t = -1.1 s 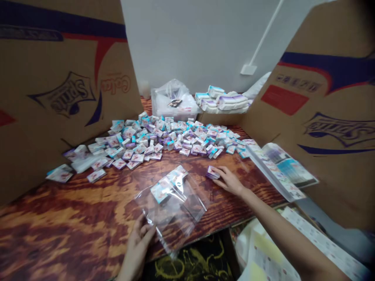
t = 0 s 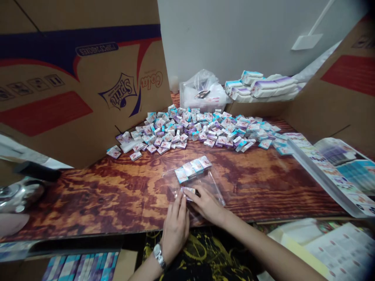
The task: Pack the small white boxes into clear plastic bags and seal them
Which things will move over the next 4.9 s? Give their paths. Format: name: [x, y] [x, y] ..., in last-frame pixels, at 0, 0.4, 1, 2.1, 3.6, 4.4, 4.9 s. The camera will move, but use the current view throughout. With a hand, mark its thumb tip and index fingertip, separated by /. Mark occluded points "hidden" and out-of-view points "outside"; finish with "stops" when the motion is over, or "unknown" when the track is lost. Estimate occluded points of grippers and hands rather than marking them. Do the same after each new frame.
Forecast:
stack of white and purple boxes: [188, 192] [183, 188] [182, 188] [182, 189] [180, 188] [174, 187] [173, 185]
left hand: [183, 213]/[186, 196] [179, 213]/[184, 195] [179, 214]/[185, 197] [177, 218]/[182, 197] [178, 210]/[179, 195] [177, 207]/[173, 192] [176, 206]/[167, 190]
right hand: [193, 200]/[183, 190] [192, 193]/[180, 184] [189, 194]/[181, 182] [189, 194]/[178, 185] [181, 195]/[180, 181] [179, 196]/[172, 185] [182, 190]/[172, 188]

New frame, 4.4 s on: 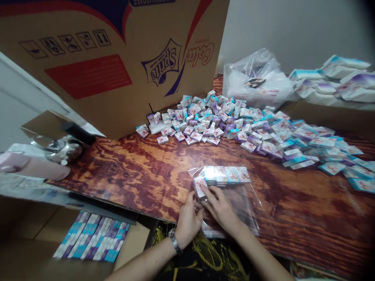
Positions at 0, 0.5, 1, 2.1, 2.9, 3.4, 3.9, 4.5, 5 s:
clear plastic bag with boxes: [226, 199] [224, 196] [222, 196] [221, 195] [214, 187] [215, 187] [216, 185] [219, 186] [219, 188]
stack of white and purple boxes: [200, 187] [199, 183] [198, 180] [197, 173] [194, 166] stops
left hand: [201, 210]/[199, 192] [200, 208]/[192, 188] [199, 206]/[189, 186] [196, 206]/[191, 187] [225, 237]/[222, 214] [227, 235]/[224, 215] [223, 232]/[224, 237] [207, 201]/[217, 196] [196, 192]/[210, 183]
right hand: [206, 199]/[201, 185] [210, 194]/[199, 188] [206, 190]/[198, 183] [203, 182]/[195, 175] [217, 185]/[211, 178] [200, 188]/[194, 182] [220, 216]/[205, 216] [247, 145]/[249, 132] [288, 165]/[280, 158]

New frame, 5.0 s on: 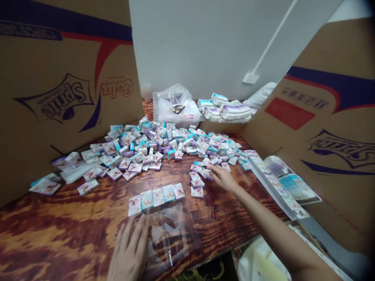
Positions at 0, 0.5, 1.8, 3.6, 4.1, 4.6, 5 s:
clear plastic bag with boxes: [163, 223] [164, 220] [165, 220] hidden hidden [162, 229] [163, 233]
stack of white and blue boxes: hidden hidden [191, 174] hidden hidden [137, 230] [138, 232]
small white and purple boxes: [197, 191] [193, 210] stops
right hand: [209, 172]/[205, 167] [207, 189]/[204, 179] [192, 177]/[191, 165] [227, 135]/[228, 133] [214, 171]/[208, 164] [212, 190]/[205, 184] [221, 207]/[216, 194]

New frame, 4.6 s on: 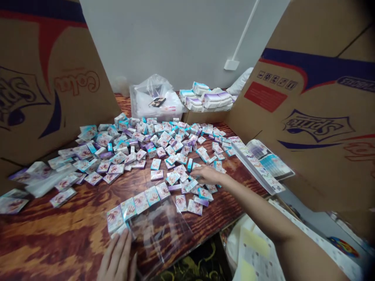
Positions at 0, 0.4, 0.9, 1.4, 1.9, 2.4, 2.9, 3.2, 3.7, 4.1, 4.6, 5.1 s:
clear plastic bag with boxes: [148, 226] [148, 230] [147, 233] [149, 233] [145, 231] [142, 229] [146, 231] stops
stack of white and blue boxes: [120, 232] [121, 234] [118, 238] [119, 238] [116, 238] [113, 239] [114, 236] [114, 237] [115, 237] [114, 238] [111, 240] hidden
stack of white and blue boxes: hidden [209, 192] [207, 191] [195, 191] [144, 234] [132, 233] [132, 228] stops
left hand: [131, 257]/[133, 238] [133, 261]/[133, 241] [123, 269]/[127, 246] [122, 269]/[128, 245] [117, 271]/[129, 241] [120, 266]/[126, 242] [123, 260]/[123, 241] [125, 262]/[124, 243] [123, 262]/[126, 242] [125, 261]/[128, 240] [125, 257]/[133, 236] [125, 258]/[138, 234]
right hand: [199, 180]/[191, 175] [207, 195]/[202, 183] [216, 197]/[202, 185] [201, 192]/[191, 186] [144, 247]/[143, 222] [143, 242]/[135, 220] [194, 213]/[189, 204] [196, 210]/[193, 198] [197, 209]/[193, 197] [196, 225]/[193, 208] [193, 224]/[193, 208] [192, 224]/[190, 210]

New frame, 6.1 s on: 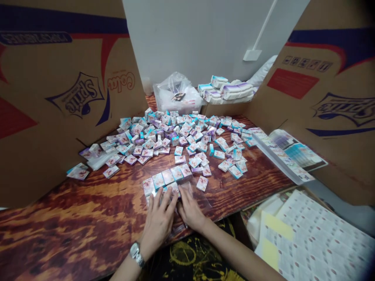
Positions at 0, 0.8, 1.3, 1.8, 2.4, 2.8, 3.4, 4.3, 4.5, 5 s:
stack of white and blue boxes: hidden hidden [219, 153] [221, 156] [191, 199] [187, 189] [187, 184] [185, 183] stops
right hand: [182, 206]/[180, 187] [233, 173]/[223, 163] [222, 157]/[216, 148] [224, 160]/[219, 148] [194, 209]/[189, 189] [186, 199]/[188, 177] [191, 193]/[188, 184] [188, 195]/[185, 182] [187, 192]/[185, 181] [186, 191]/[182, 180]

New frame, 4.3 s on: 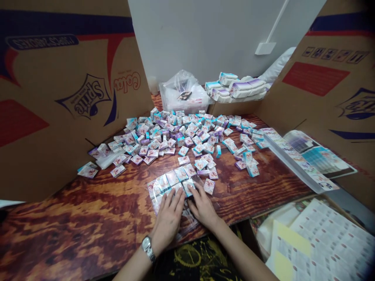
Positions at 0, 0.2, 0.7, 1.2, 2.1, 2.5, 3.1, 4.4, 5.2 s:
small white and purple boxes: [209, 186] [209, 186] [209, 186] [209, 186] [209, 186] [209, 186] hidden [220, 186] [218, 177]
left hand: [175, 210]/[186, 193] [175, 210]/[186, 193] [173, 210]/[186, 193] [174, 208]/[185, 193] [175, 207]/[185, 194] [174, 207]/[185, 194] [174, 207]/[185, 193] [176, 214]/[184, 202] [177, 227]/[190, 214]
right hand: [192, 199]/[189, 185] [192, 196]/[189, 184] [190, 194]/[187, 183] [192, 199]/[187, 188] [197, 195]/[191, 187] [206, 194]/[202, 186] [206, 177]/[198, 168] [224, 196]/[219, 188] [217, 182]/[219, 172]

